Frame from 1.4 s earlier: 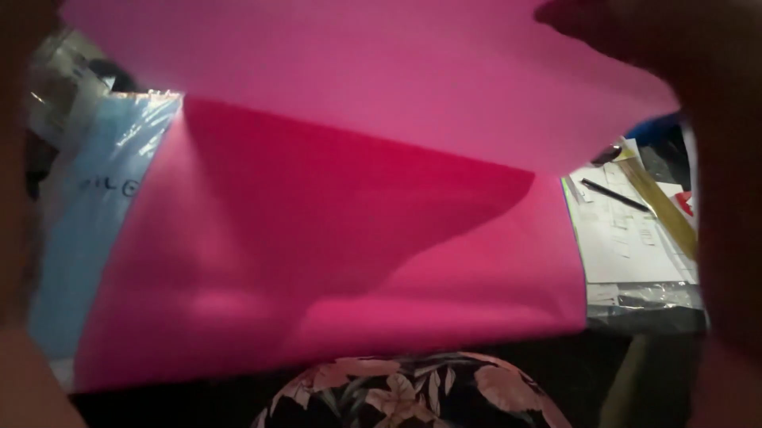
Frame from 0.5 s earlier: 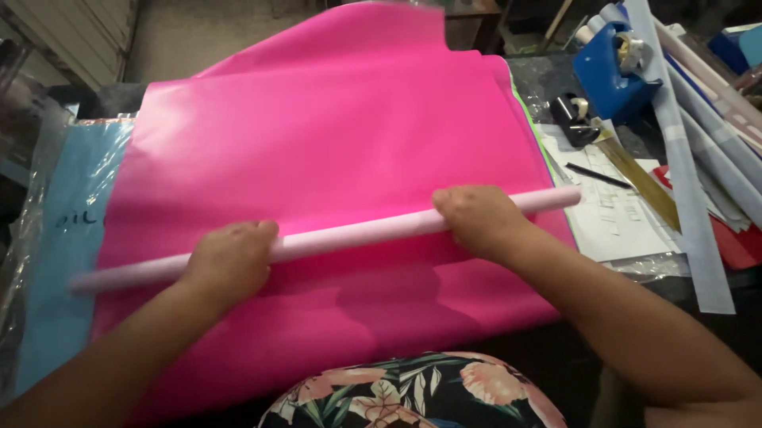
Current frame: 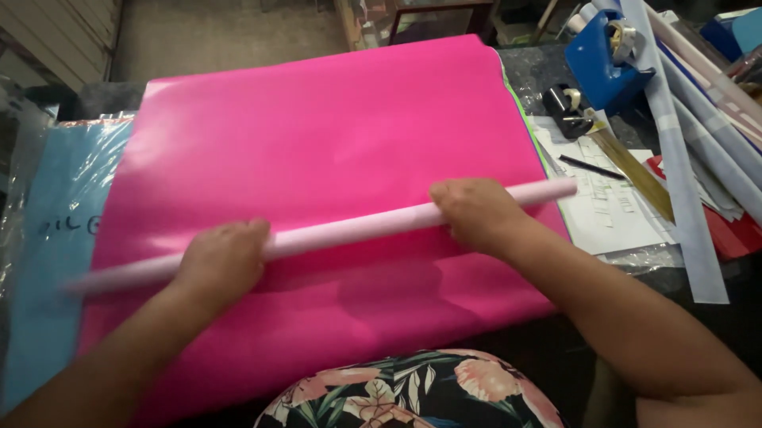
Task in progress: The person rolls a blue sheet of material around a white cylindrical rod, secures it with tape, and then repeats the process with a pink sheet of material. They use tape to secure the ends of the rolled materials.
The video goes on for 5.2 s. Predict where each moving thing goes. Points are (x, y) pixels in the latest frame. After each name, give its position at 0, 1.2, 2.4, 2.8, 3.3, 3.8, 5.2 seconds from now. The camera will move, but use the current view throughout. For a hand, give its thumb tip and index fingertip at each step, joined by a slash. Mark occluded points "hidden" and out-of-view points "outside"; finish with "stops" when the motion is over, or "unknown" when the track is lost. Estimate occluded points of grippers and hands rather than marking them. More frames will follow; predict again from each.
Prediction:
pink sheet with pale backing: (345, 202) (350, 198) (352, 199) (359, 205) (357, 197) (357, 207) (359, 195)
left hand: (252, 252)/(255, 244) (266, 264)/(263, 252) (259, 270)/(263, 255) (261, 283)/(271, 267) (250, 263)/(256, 236) (255, 273)/(254, 259) (245, 248)/(241, 234)
right hand: (453, 222)/(442, 205) (467, 198)/(463, 192) (479, 192)/(477, 192) (489, 188)/(490, 188) (485, 202)/(483, 198) (485, 190)/(489, 186) (489, 204)/(481, 196)

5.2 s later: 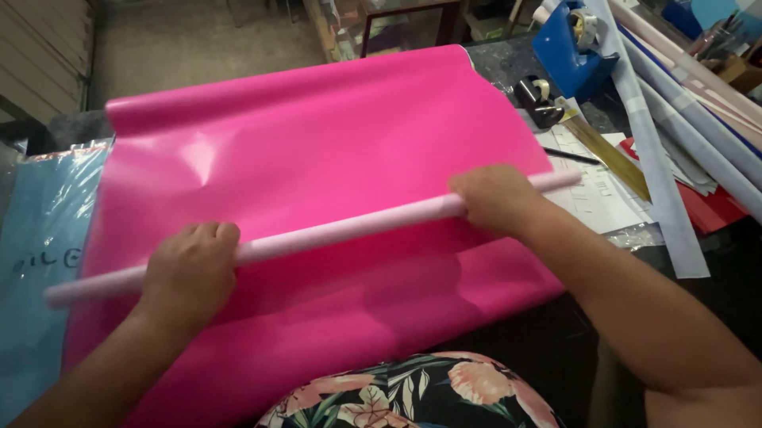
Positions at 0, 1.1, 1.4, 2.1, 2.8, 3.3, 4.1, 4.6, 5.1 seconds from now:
pink sheet with pale backing: (339, 202) (336, 204) (335, 203) (330, 204) (329, 203) (323, 200) (330, 199) (320, 198) (329, 198)
left hand: (229, 266)/(224, 252) (217, 266)/(220, 265) (218, 254)/(219, 257) (208, 262)/(212, 258) (211, 263)/(214, 261) (205, 235)/(204, 235) (216, 261)/(215, 257) (196, 235)/(196, 239) (203, 251)/(204, 249)
right hand: (470, 199)/(461, 192) (468, 190)/(464, 189) (468, 199)/(467, 194) (469, 214)/(463, 206) (452, 197)/(456, 195) (460, 212)/(453, 209) (461, 192)/(464, 192) (458, 213)/(462, 202) (468, 200)/(465, 197)

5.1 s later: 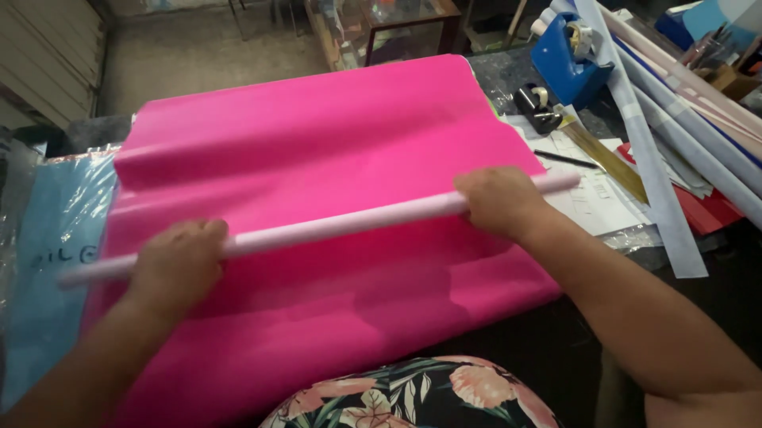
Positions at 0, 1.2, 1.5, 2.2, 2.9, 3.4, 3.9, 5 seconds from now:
left hand: (212, 250)/(213, 248) (203, 250)/(206, 249) (203, 247)/(204, 245) (198, 230)/(198, 232) (209, 249)/(207, 243) (200, 245)/(204, 244) (203, 253)/(207, 246) (205, 240)/(203, 241)
right hand: (470, 203)/(468, 200) (456, 197)/(460, 186) (456, 196)/(462, 191) (469, 218)/(460, 206) (475, 208)/(473, 201) (472, 200)/(474, 192) (476, 185)/(479, 180) (477, 206)/(473, 197)

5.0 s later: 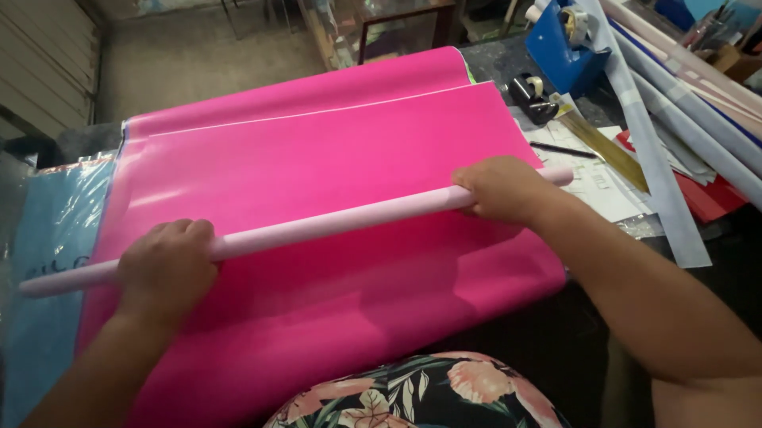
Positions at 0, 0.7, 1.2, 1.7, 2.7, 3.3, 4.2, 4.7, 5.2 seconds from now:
pink sheet with pale backing: (327, 204) (332, 206) (332, 208) (332, 211) (351, 203) (365, 205) (362, 207) (360, 212) (365, 219)
left hand: (200, 248)/(198, 250) (213, 257)/(204, 248) (228, 249)/(218, 247) (228, 261)/(221, 259) (256, 227)/(243, 236) (268, 264)/(257, 242) (275, 251)/(268, 244) (292, 248)/(259, 245) (277, 270)/(262, 259)
right hand: (474, 204)/(470, 196) (459, 192)/(469, 183) (452, 199)/(466, 185) (449, 195)/(459, 191) (481, 199)/(483, 190) (460, 188)/(467, 166) (453, 201)/(469, 183) (453, 185)/(465, 170) (459, 179)/(464, 173)

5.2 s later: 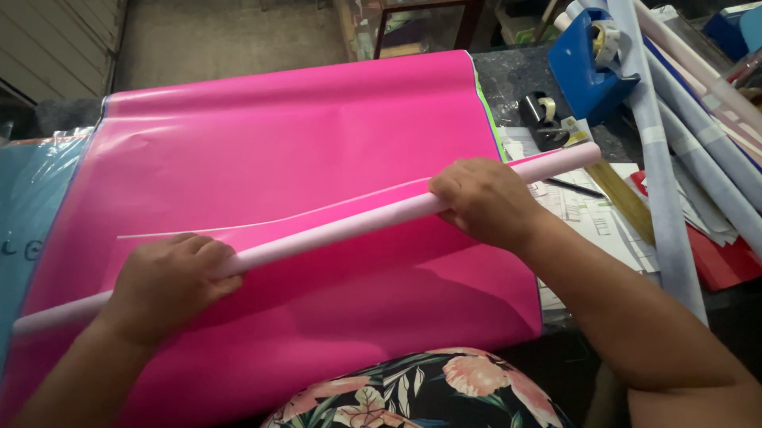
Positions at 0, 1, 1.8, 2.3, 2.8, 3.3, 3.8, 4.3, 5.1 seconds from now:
pink sheet with pale backing: (331, 232) (328, 227) (314, 225) (339, 209) (339, 232) (346, 223) (326, 225) (341, 212) (322, 238)
left hand: (235, 273)/(218, 261) (243, 252)/(219, 251) (225, 233)/(207, 242) (146, 236)/(131, 238) (91, 276)/(106, 217) (115, 255)/(141, 245) (94, 261)/(113, 228) (116, 262)/(109, 229) (284, 270)/(276, 251)
right hand: (439, 202)/(444, 196) (417, 216)/(443, 201) (426, 211)/(441, 200) (489, 192)/(502, 188) (496, 214)/(508, 205) (465, 188)/(470, 189) (451, 199)/(460, 197) (453, 190)/(461, 192) (406, 210)/(415, 207)

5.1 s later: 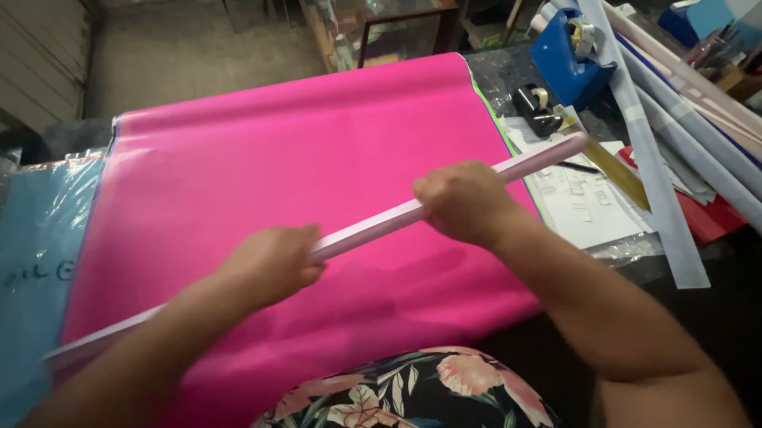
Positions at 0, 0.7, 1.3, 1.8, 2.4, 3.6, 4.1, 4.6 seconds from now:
pink sheet with pale backing: (351, 237) (324, 204) (320, 209) (328, 226) (345, 216) (390, 197) (407, 194) (410, 188)
small white paper strip: hidden (524, 147) (508, 146) (422, 173) (409, 184) (403, 186) (419, 187) (425, 179)
left hand: (319, 271)/(308, 254) (348, 212)/(335, 200) (342, 200)/(339, 181) (363, 209)/(370, 156) (369, 205)/(394, 175) (399, 188)/(395, 207) (417, 187)/(405, 223) (424, 195)/(406, 214)
right hand: (427, 204)/(436, 199) (532, 156)/(534, 158) (516, 149)/(513, 146) (432, 173)/(436, 180) (411, 194)/(423, 194) (407, 204)/(414, 189) (418, 203)/(418, 179) (426, 200)/(427, 172)

